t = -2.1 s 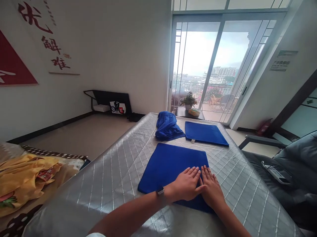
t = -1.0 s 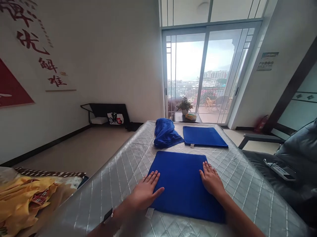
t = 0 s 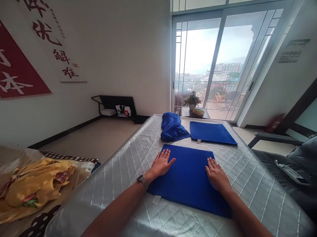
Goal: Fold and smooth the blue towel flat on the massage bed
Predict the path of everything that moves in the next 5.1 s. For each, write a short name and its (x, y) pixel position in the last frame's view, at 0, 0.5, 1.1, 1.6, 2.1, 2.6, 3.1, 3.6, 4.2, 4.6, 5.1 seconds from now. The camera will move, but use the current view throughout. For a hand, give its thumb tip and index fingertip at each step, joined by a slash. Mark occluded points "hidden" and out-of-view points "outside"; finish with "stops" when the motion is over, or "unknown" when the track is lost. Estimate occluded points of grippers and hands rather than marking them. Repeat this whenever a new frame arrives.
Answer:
left hand: (176, 159)/(171, 151) (175, 159)/(170, 151) (174, 160)/(170, 151) (208, 159)/(203, 152) (184, 151)/(178, 146) (177, 150)/(170, 145) (176, 150)/(169, 144) (214, 162)/(209, 155) (176, 151)/(171, 145) (176, 151)/(171, 145) (190, 153)/(186, 148)

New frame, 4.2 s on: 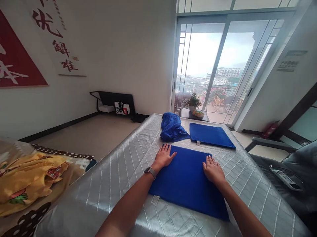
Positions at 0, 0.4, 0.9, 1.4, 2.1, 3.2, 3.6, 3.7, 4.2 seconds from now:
left hand: (176, 152)/(170, 145) (176, 152)/(170, 145) (190, 155)/(186, 149) (187, 154)/(181, 148) (174, 151)/(166, 145) (176, 160)/(171, 152) (176, 161)/(169, 152) (175, 161)/(169, 152) (207, 180)/(202, 166)
right hand: (204, 163)/(208, 157) (203, 159)/(206, 153) (203, 159)/(206, 153) (204, 159)/(206, 153) (204, 166)/(207, 159) (204, 166)/(207, 159) (204, 174)/(207, 165) (205, 177)/(207, 167) (205, 178)/(206, 168)

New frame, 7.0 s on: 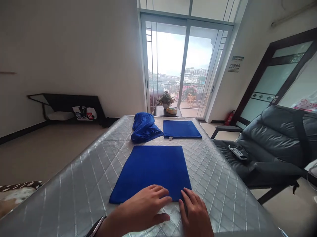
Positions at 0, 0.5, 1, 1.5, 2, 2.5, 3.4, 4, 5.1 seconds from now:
left hand: (171, 219)/(177, 203) (173, 202)/(181, 183) (174, 202)/(181, 185) (174, 205)/(184, 192) (175, 203)/(182, 186) (178, 209)/(182, 186) (126, 198)/(123, 181) (128, 198)/(124, 180) (159, 199)/(160, 175)
right hand: (181, 201)/(181, 191) (181, 202)/(182, 191) (179, 202)/(182, 188) (180, 202)/(182, 188) (178, 202)/(182, 186) (180, 202)/(183, 187) (179, 202)/(184, 187) (179, 205)/(184, 188) (173, 171)/(179, 161)

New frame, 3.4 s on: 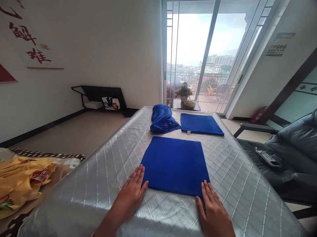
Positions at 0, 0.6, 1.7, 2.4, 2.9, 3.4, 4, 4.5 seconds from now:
left hand: (146, 183)/(144, 167) (147, 183)/(145, 167) (178, 191)/(180, 168) (188, 174)/(185, 158) (153, 164)/(148, 152) (153, 164)/(149, 152) (189, 165)/(187, 152) (187, 158)/(182, 148)
right hand: (196, 198)/(201, 184) (197, 200)/(201, 185) (190, 166)/(197, 157) (193, 167)/(197, 156) (193, 166)/(197, 156) (193, 154)/(197, 147) stops

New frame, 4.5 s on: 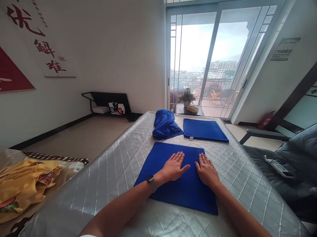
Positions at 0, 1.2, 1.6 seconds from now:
right hand: (196, 163)/(200, 155) (194, 155)/(198, 148) (195, 155)/(199, 149)

